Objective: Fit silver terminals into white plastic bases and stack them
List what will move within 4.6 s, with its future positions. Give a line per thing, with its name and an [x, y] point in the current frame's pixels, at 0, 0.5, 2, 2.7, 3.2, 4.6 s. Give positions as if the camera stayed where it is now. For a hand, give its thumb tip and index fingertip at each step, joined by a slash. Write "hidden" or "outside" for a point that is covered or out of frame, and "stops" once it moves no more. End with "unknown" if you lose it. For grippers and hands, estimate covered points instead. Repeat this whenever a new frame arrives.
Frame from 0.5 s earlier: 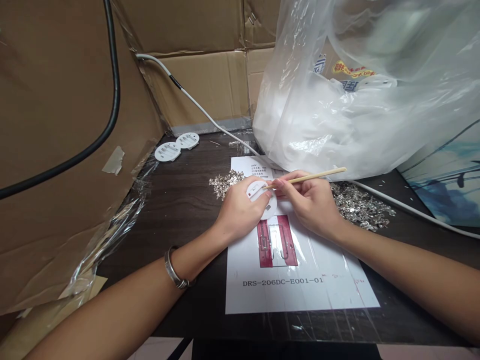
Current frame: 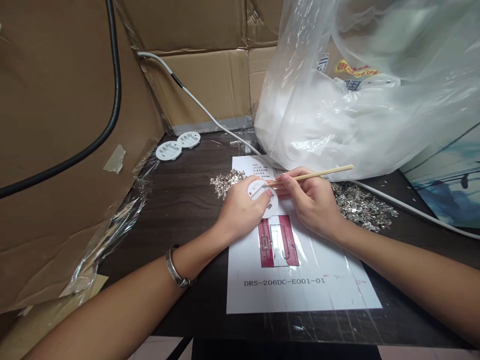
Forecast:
right hand: [280, 176]/[275, 187] [278, 178]/[274, 196] [277, 178]/[275, 192] [279, 178]/[278, 190] [280, 181]/[277, 200] [281, 179]/[278, 191]

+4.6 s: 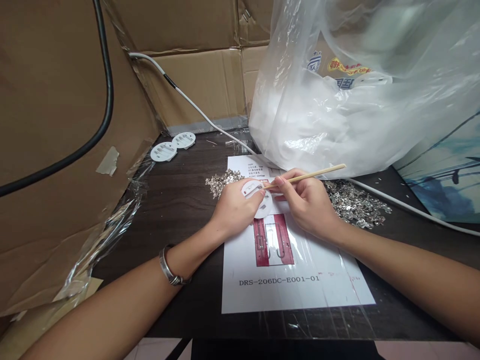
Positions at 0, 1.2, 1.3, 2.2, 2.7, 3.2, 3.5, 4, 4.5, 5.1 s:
wooden stick: [305, 176] [303, 177] [304, 177] [307, 177] [302, 178] [318, 177] [312, 177] [310, 177] stops

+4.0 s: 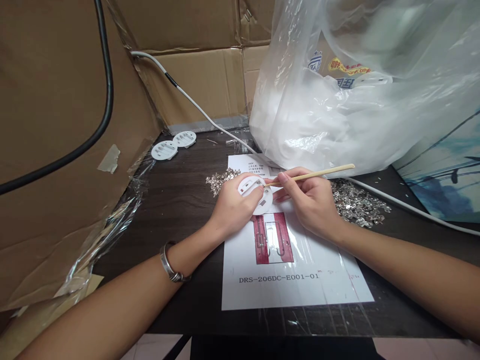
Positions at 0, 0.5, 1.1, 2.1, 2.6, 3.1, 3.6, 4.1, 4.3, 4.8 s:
right hand: [278, 176]/[271, 186] [274, 177]/[269, 191] [276, 175]/[270, 188] [273, 177]/[271, 187] [274, 176]/[271, 186] [274, 180]/[270, 195] [275, 182]/[269, 198] [271, 182]/[269, 196] [272, 181]/[269, 194] [277, 177]/[272, 191]

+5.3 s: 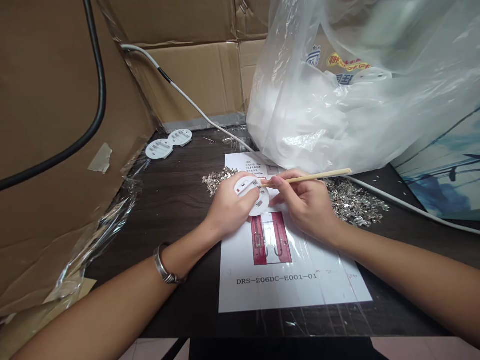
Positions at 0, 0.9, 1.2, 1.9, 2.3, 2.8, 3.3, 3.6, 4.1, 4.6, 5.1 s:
round white plastic base: [253, 195] [253, 195] [253, 195] [253, 193] [258, 183] [265, 181] [260, 177] [267, 183] stops
wooden stick: [307, 178] [304, 177] [308, 176] [332, 176] [304, 177] [310, 190] [302, 172] [295, 193] [300, 195] [297, 196] [295, 197]
left hand: [261, 190]/[263, 187] [262, 190]/[266, 185] [260, 190]/[264, 185] [263, 183]/[264, 179] [254, 167]/[262, 168] [270, 190]/[273, 174] [274, 193]/[261, 154] [280, 202]/[267, 162] [283, 205]/[269, 168] [283, 208]/[277, 167] [286, 212]/[275, 165]
right hand: [273, 180]/[268, 197] [272, 179]/[268, 197] [275, 178]/[270, 191] [297, 169]/[285, 185] [271, 184]/[274, 186] [277, 186]/[276, 179] [286, 189]/[279, 177] [291, 201]/[289, 202] [295, 202]/[295, 200] [296, 200]/[293, 199] [293, 201]/[291, 200]

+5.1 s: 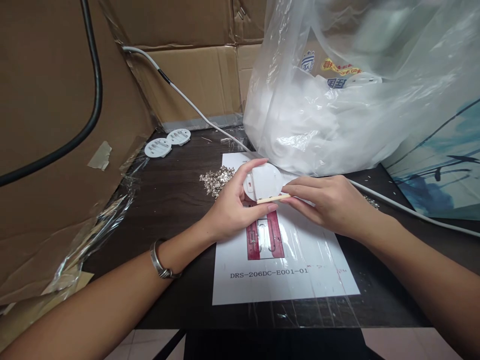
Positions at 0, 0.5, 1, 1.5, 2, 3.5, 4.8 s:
wooden stick: [288, 195] [286, 194] [286, 194] [286, 195] [285, 196] [298, 181] [415, 159]
left hand: [278, 209]/[269, 164] [278, 204]/[270, 165] [275, 203]/[273, 167] [271, 204]/[278, 170] [272, 205]/[281, 173] [277, 210]/[273, 171] [257, 177]/[267, 174]
right hand: [285, 199]/[284, 198] [282, 196]/[282, 195] [282, 197]/[282, 193] [283, 197]/[282, 191] [283, 197]/[283, 191] [283, 188]/[282, 196] [334, 190]/[349, 207]

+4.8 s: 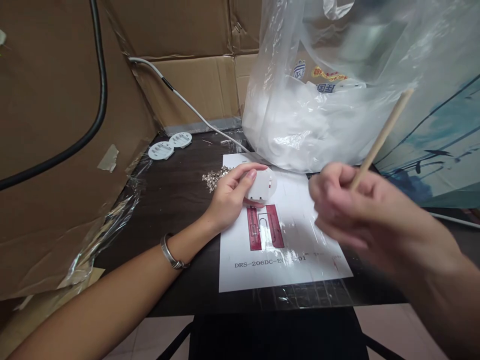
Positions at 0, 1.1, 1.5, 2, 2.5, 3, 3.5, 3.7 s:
round white plastic base: [259, 185] [268, 188] [275, 186] [269, 170] [270, 177] [276, 189] [275, 188] [279, 199]
wooden stick: [377, 146] [328, 176] [324, 178] [330, 174] [329, 170] [322, 167] [314, 166] [310, 173]
left hand: [256, 172]/[265, 170] [267, 184]/[270, 180] [270, 187]/[277, 174] [263, 181]/[268, 175] [269, 182]/[267, 169] [272, 189]/[278, 176] [283, 207]/[267, 173] [292, 235]/[285, 175]
right hand: [319, 173]/[334, 190] [321, 190]/[320, 192] [315, 191]/[316, 192] [316, 185]/[321, 190] [308, 183]/[309, 182] [288, 177]/[282, 183] [286, 180]/[278, 184] [284, 184]/[279, 193]

